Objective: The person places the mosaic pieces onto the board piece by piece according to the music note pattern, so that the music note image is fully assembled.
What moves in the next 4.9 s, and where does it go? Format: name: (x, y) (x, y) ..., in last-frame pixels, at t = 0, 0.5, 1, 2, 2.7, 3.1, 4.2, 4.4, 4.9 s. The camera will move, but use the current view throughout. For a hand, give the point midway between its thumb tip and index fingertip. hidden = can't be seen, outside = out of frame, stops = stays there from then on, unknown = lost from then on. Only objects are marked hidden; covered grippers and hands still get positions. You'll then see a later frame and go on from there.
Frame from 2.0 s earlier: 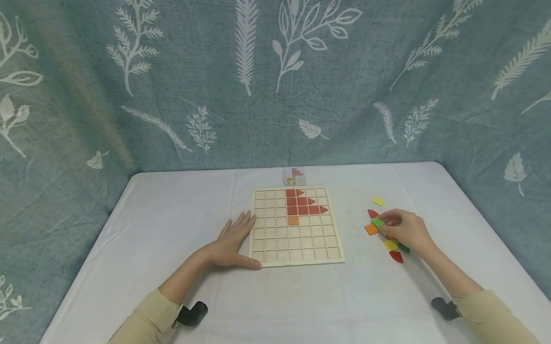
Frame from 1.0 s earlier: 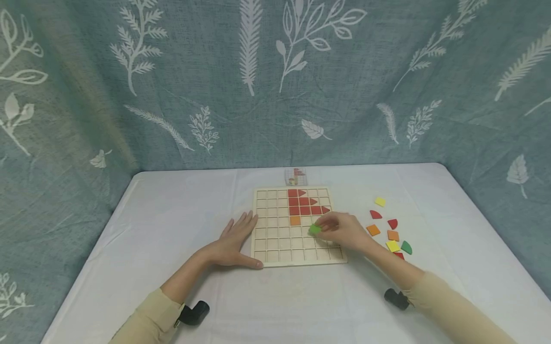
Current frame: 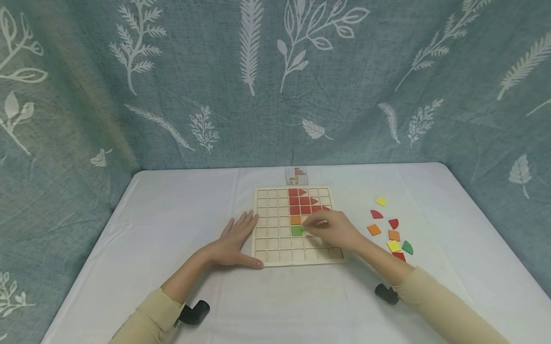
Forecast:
orange square tile: (374, 229) (374, 229) (374, 230) (367, 227) (323, 234) (300, 242) stops
right hand: (294, 226) (342, 223) (362, 230) (355, 228) (313, 234) (291, 241) (335, 224) (358, 222) (378, 227)

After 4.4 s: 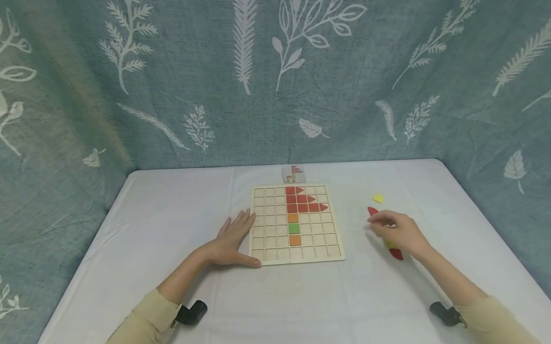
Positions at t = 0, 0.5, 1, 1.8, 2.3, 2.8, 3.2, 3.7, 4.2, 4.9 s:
red quarter-circle tile: (391, 221) (391, 221) (391, 221) (391, 221) (389, 220) (392, 223) (386, 220) (330, 232) (298, 252) (295, 255)
right hand: (356, 222) (375, 228) (375, 230) (377, 227) (375, 219) (373, 223) (367, 221) (314, 234) (283, 252) (302, 235)

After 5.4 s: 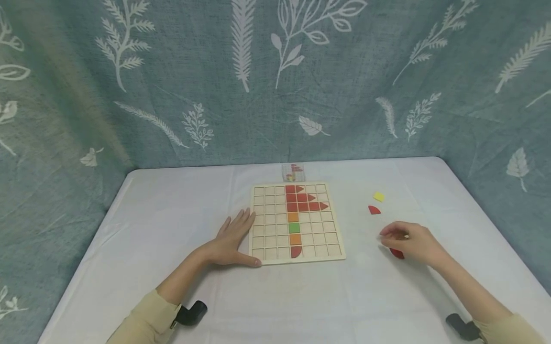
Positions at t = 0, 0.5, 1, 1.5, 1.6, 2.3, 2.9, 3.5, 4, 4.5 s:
yellow square tile: (388, 240) (384, 239) (376, 238) (346, 234) (337, 234) (290, 240) (283, 240) stops
right hand: (365, 236) (371, 238) (365, 237) (337, 235) (327, 235) (282, 241) (280, 234) (353, 196) (369, 194) (367, 197)

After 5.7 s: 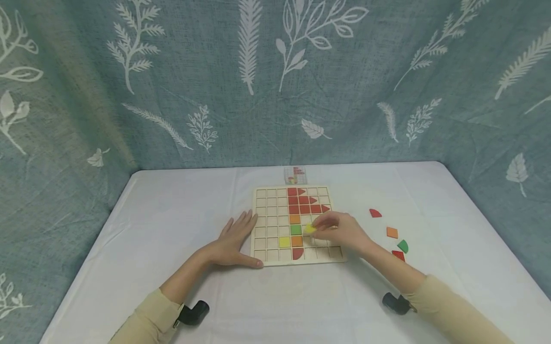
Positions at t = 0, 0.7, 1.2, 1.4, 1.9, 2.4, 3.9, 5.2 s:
yellow square tile: (310, 229) (284, 253) stops
dark green quarter-circle tile: (403, 246) (403, 246) (403, 246) (403, 246) (403, 244) (403, 242) (359, 231) (274, 253)
right hand: (300, 229) (276, 255) (288, 244) (304, 238) (356, 231) (387, 241) (345, 230) (262, 252)

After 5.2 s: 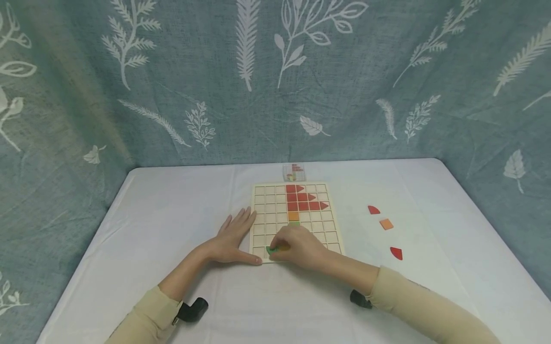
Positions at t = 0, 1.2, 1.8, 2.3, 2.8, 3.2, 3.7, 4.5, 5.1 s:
orange square tile: (387, 224) (386, 223) (363, 220) (308, 226) (271, 239) stops
red quarter-circle tile: (374, 209) (374, 209) (374, 209) (374, 209) (374, 209) (374, 209) (374, 209) (374, 208) (339, 209)
right hand: (260, 250) (372, 220) (349, 218) (296, 225) (262, 239) (270, 232) (336, 210) (359, 209) (324, 210)

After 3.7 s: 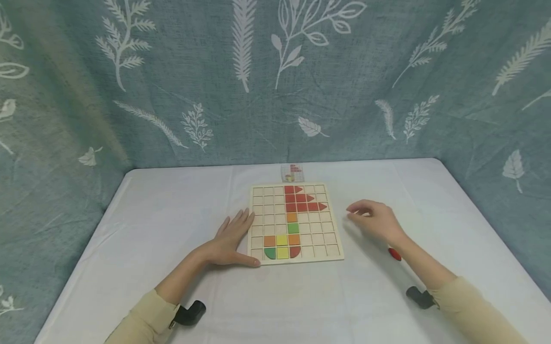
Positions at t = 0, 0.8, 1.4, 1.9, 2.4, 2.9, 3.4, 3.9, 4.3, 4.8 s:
red quarter-circle tile: (372, 210) (372, 209) (337, 210) (288, 226) (280, 229) stops
red quarter-circle tile: (394, 254) (394, 254) (394, 254) (394, 254) (394, 254) (393, 253) (392, 252) (386, 248) (379, 248) (366, 241)
right hand: (335, 212) (358, 210) (323, 212) (274, 226) (269, 229) (304, 221) (367, 247) (370, 247) (366, 246) (354, 240)

